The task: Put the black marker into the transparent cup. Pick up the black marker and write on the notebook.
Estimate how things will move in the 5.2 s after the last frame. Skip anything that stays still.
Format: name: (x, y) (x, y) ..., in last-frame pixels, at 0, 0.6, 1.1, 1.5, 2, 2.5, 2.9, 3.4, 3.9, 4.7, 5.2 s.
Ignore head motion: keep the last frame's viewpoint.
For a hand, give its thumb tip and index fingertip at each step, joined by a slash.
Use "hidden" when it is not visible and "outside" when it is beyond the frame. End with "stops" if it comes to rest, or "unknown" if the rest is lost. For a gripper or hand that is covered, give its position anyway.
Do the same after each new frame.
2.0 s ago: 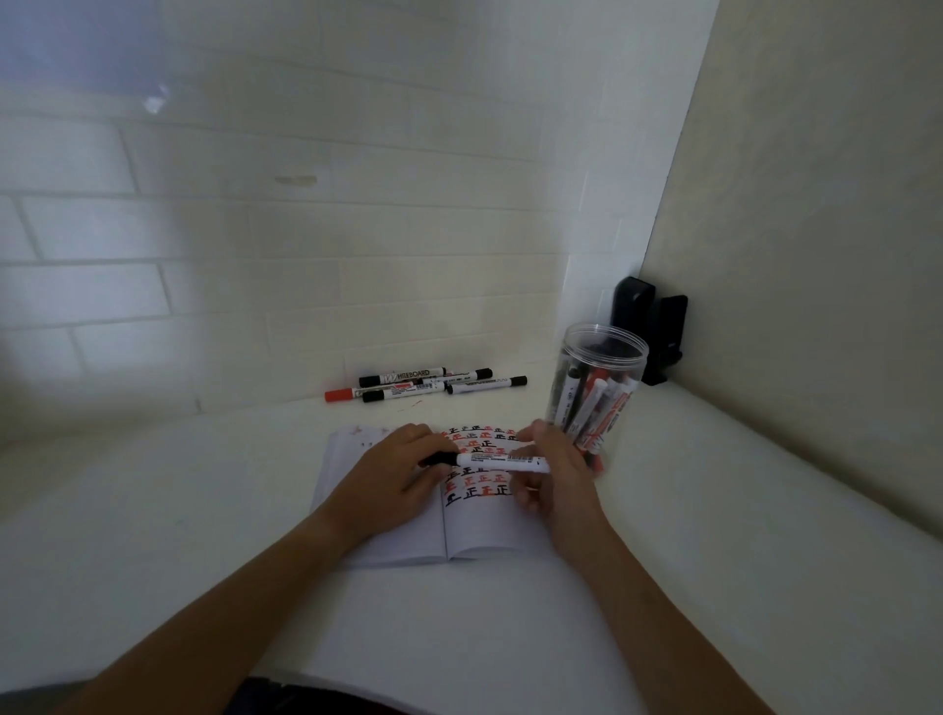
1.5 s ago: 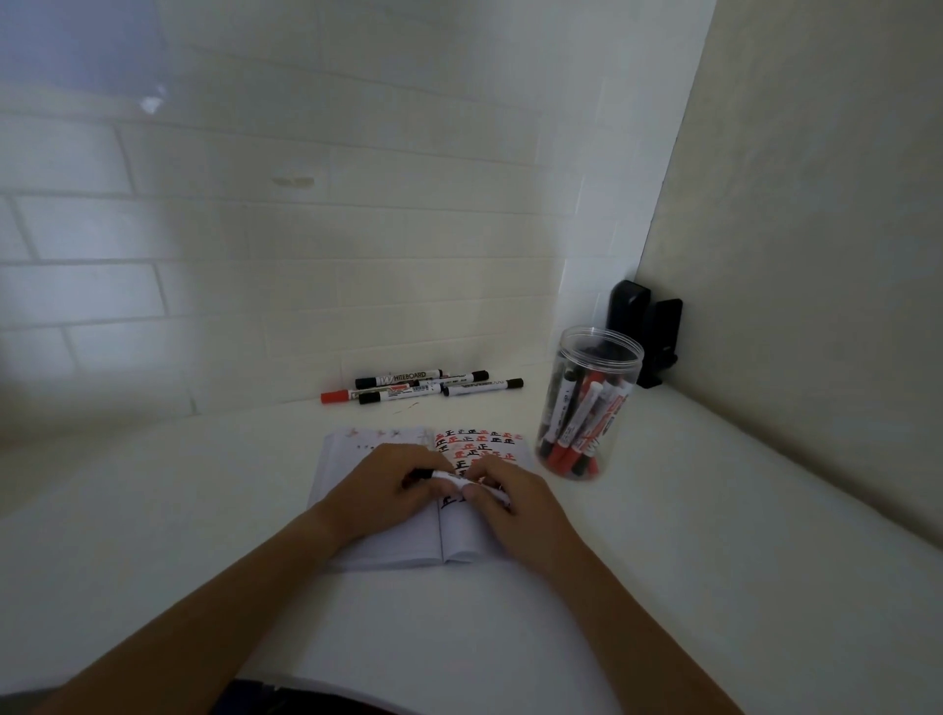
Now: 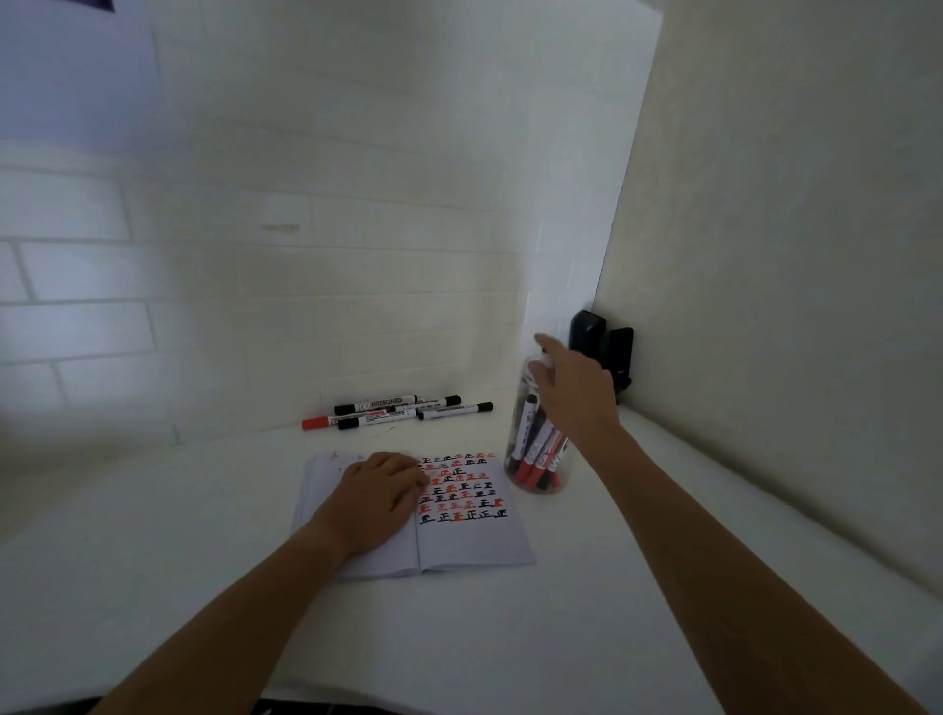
black marker: (377, 417) (377, 417) (376, 414) (383, 399) (444, 472) (439, 488) (438, 489) (473, 485) (485, 496) stops
left hand: (417, 485)/(429, 477) (413, 474)/(418, 461) (348, 432)/(360, 414) (338, 436)/(352, 410) (436, 471)/(440, 478) (434, 482)/(427, 495) (419, 477)/(420, 486) (437, 498)/(427, 475) (437, 501)/(422, 481) (437, 501)/(423, 476) (436, 501)/(425, 473)
right hand: (539, 356)/(539, 350) (459, 485)/(454, 484) (459, 490)/(453, 492) (462, 486)/(456, 487) (455, 480)/(455, 473) (439, 497)/(440, 483) (438, 494)/(464, 505) (479, 468)/(458, 453) (459, 485)/(456, 480) (449, 503)/(462, 510) (454, 505)/(463, 513)

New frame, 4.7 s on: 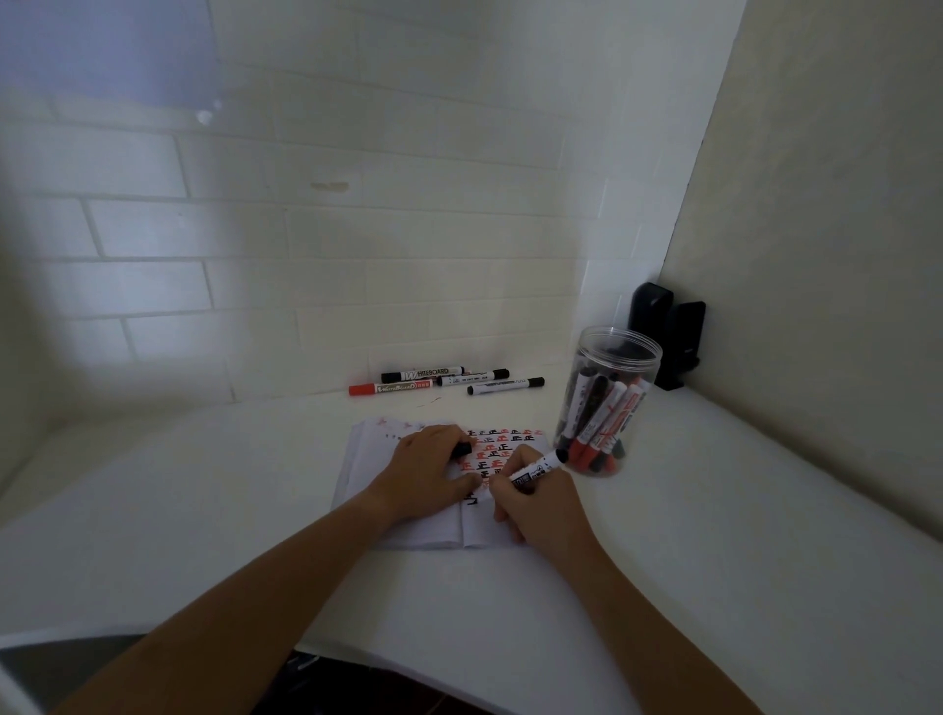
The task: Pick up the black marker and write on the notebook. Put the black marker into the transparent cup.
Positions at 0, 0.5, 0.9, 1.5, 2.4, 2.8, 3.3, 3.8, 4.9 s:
black marker: (526, 473) (529, 472) (526, 477) (546, 461) (503, 460) (495, 462) (490, 452) (577, 362) (601, 354)
left hand: (481, 475)/(468, 449) (481, 475)/(470, 446) (478, 474)/(468, 448) (464, 461)/(473, 449) (486, 462)/(489, 451) (476, 453)/(477, 459) (476, 449)/(465, 421) (472, 461)/(473, 454) (474, 465)/(473, 456)
right hand: (494, 479)/(507, 487) (500, 481)/(509, 489) (492, 481)/(502, 492) (517, 450)/(522, 458) (514, 451)/(517, 461) (499, 464)/(503, 469) (517, 458)/(510, 456) (602, 334)/(595, 347) (597, 354)/(602, 346)

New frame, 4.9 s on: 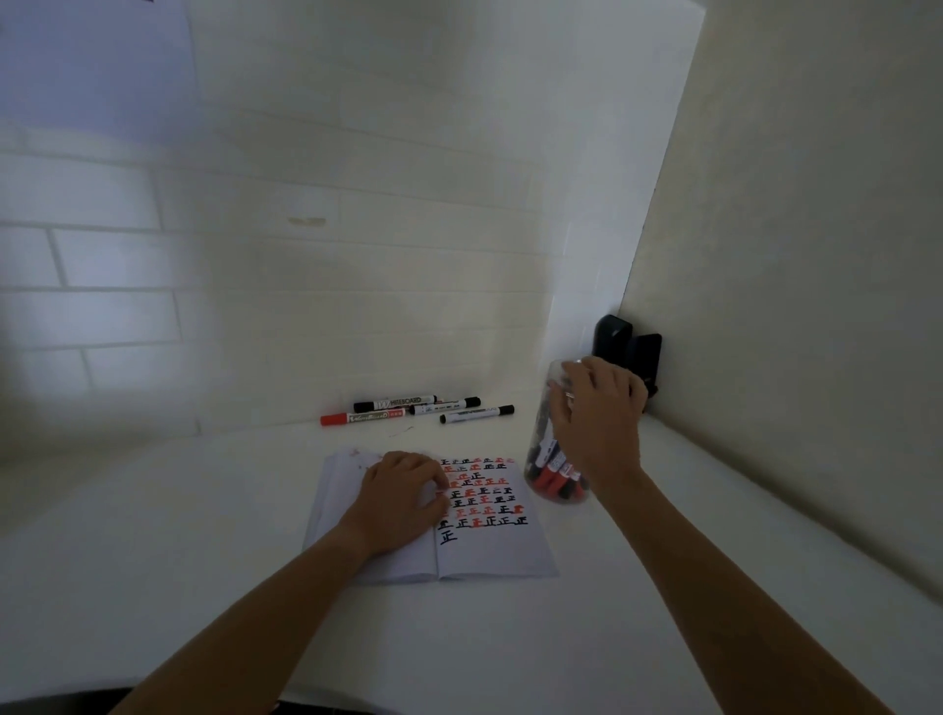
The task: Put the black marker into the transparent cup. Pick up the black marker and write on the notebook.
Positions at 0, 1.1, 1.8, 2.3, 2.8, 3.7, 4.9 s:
black marker: (477, 414) (479, 409) (471, 457) (455, 480) (473, 486) (475, 504) (514, 483)
left hand: (447, 496)/(446, 486) (451, 421)/(449, 410) (466, 489)/(458, 480) (417, 477)/(420, 460) (441, 489)/(438, 494) (435, 492)/(435, 501) (447, 489)/(443, 476)
right hand: (564, 387)/(568, 378) (475, 484)/(468, 482) (483, 493)/(459, 464) (484, 488)/(475, 481) (448, 495)/(450, 487) (449, 492)/(466, 501) (484, 481)/(484, 482)

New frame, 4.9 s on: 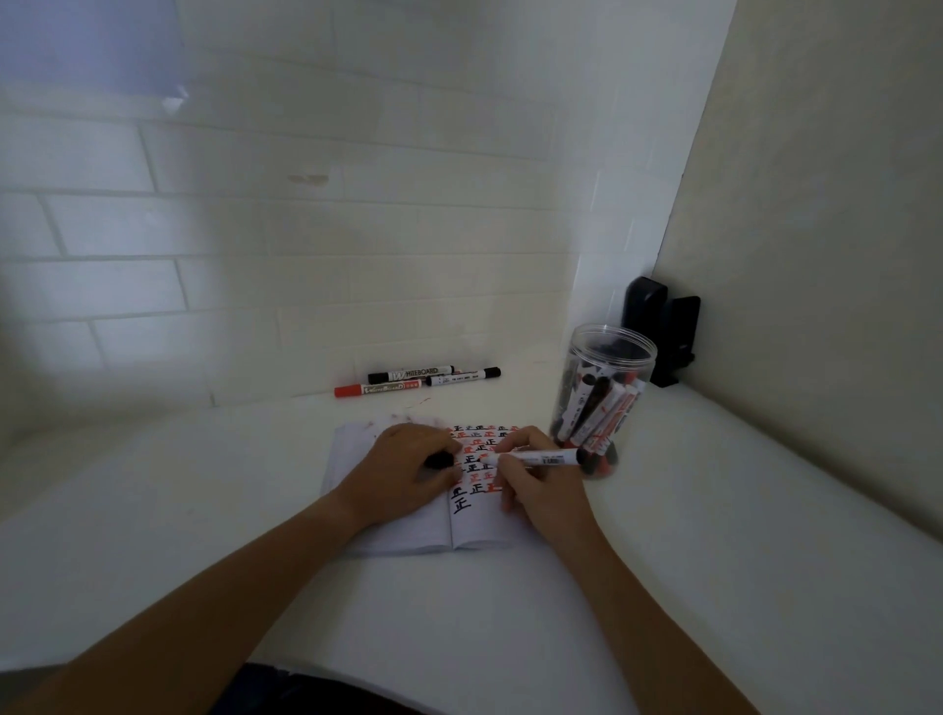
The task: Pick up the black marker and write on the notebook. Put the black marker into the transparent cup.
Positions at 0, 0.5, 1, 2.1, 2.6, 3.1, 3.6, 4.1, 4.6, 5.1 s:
black marker: (533, 458) (537, 464) (534, 467) (527, 471) (541, 465) (505, 473) (494, 457) (473, 470) (480, 462) (608, 326)
left hand: (463, 464)/(460, 450) (462, 479)/(471, 452) (464, 481)/(471, 452) (463, 481)/(470, 454) (447, 453)/(459, 452) (462, 468)/(474, 454) (450, 448)/(459, 449) (458, 463)/(461, 465) (461, 461)/(464, 424) (451, 464)/(459, 432)
right hand: (501, 455)/(502, 456) (497, 473)/(508, 484) (497, 477)/(510, 485) (490, 488)/(503, 496) (493, 454)/(508, 460) (468, 472)/(472, 465) (496, 449)/(507, 460) (473, 473)/(486, 479) (495, 463)/(496, 458) (629, 305)/(625, 320)

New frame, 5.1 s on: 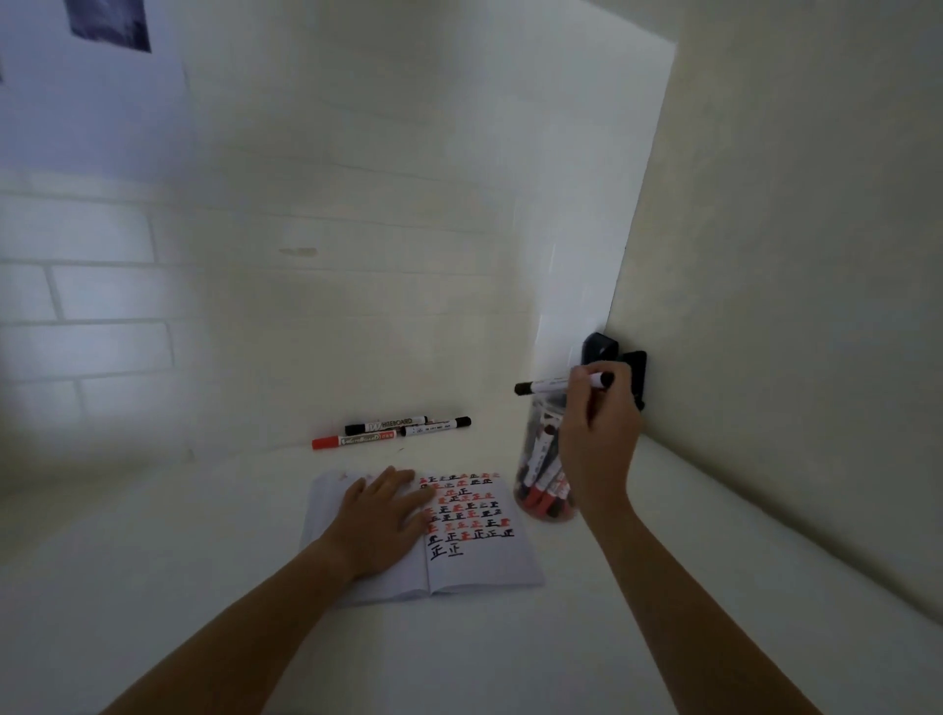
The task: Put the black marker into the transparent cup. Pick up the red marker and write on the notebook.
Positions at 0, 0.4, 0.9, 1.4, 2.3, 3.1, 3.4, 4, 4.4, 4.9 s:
red marker: (355, 438) (355, 438) (355, 438) (355, 438) (367, 437) (449, 502) (449, 506) (492, 494) (480, 486) (524, 490)
left hand: (427, 510)/(434, 480) (427, 509)/(435, 478) (426, 509)/(433, 477) (426, 492)/(427, 476) (333, 470)/(344, 441) (445, 492)/(435, 513) (442, 488)/(434, 509) (440, 500)/(447, 470) (438, 502)/(447, 471) (445, 514)/(448, 472)
right hand: (579, 368)/(576, 380) (554, 382)/(570, 391) (539, 407)/(554, 393) (466, 488)/(460, 483) (465, 502)/(459, 495) (446, 514)/(450, 508) (447, 510)/(456, 514) (499, 485)/(483, 461) (481, 492)/(481, 472) (479, 490)/(486, 500)

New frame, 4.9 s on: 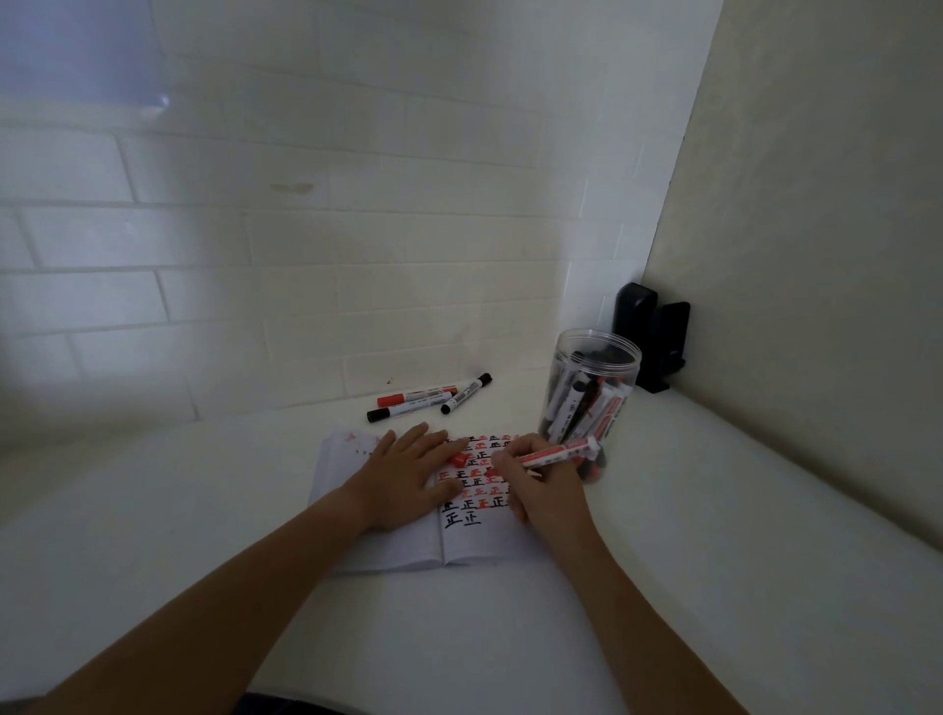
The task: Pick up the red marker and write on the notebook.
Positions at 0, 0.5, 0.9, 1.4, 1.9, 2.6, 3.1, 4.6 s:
red marker: (548, 457) (529, 470) (526, 473) (529, 469) (518, 471) (519, 473) (488, 463) (500, 406)
left hand: (461, 480)/(465, 435) (460, 483)/(465, 435) (460, 483)/(463, 436) (460, 483)/(460, 448) (460, 482)/(461, 449) (448, 466)/(459, 454) (451, 458)/(463, 448) (442, 454)/(435, 440)
right hand: (498, 456)/(505, 466) (494, 484)/(512, 493) (493, 488)/(513, 496) (494, 482)/(513, 492) (489, 495)/(509, 500) (491, 460)/(487, 466) (504, 445)/(486, 447) (526, 392)/(530, 382)

